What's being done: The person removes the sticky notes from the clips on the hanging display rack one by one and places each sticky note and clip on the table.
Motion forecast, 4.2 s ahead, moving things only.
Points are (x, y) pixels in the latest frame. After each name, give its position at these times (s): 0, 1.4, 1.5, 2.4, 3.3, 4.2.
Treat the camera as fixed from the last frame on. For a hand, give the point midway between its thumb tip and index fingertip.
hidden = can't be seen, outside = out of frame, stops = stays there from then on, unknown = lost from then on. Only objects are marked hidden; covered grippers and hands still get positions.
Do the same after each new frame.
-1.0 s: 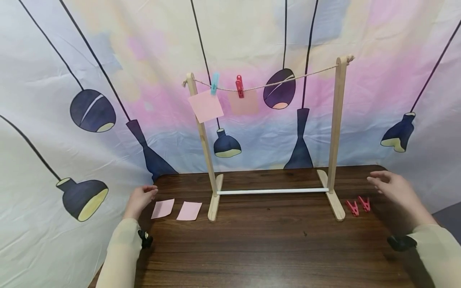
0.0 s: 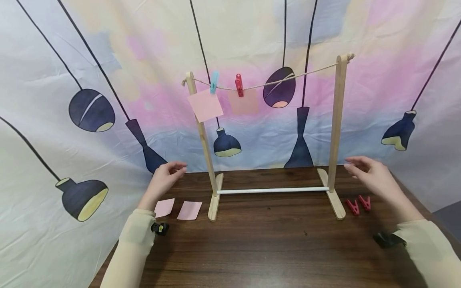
left hand: (180, 167) (217, 142) (219, 139) (227, 120) (231, 114) (232, 115)
right hand: (340, 162) (321, 159) (319, 159) (314, 153) (305, 134) (281, 80)

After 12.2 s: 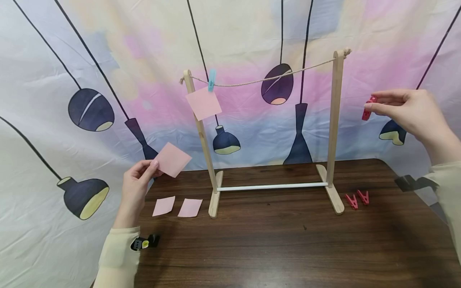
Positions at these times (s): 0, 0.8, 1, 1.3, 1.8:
pink sticky note: (173, 160) (177, 200) (178, 208) (182, 216) (184, 224)
red plastic clip: (368, 110) (382, 134) (383, 140) (383, 147) (382, 163)
left hand: (152, 164) (168, 187) (170, 194) (172, 204) (175, 213)
right hand: (366, 100) (379, 126) (382, 131) (381, 139) (380, 155)

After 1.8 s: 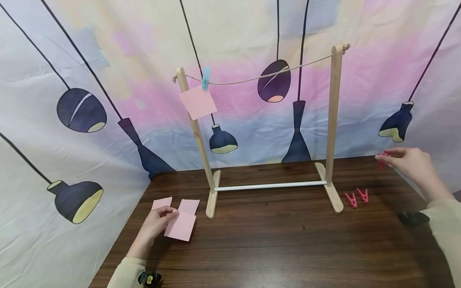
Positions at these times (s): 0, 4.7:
pink sticky note: (180, 226) (182, 235)
red plastic clip: (382, 162) (377, 198)
right hand: (379, 153) (377, 176)

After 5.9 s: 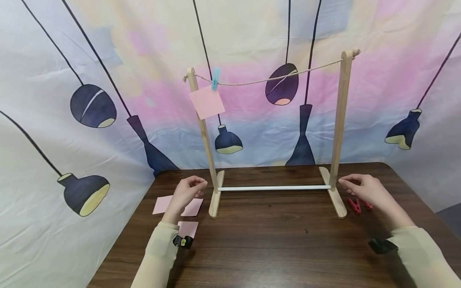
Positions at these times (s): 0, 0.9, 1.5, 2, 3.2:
left hand: (200, 183) (206, 147) (204, 127) (202, 122) unknown
right hand: (335, 181) (325, 182) (322, 180) (317, 164) unknown

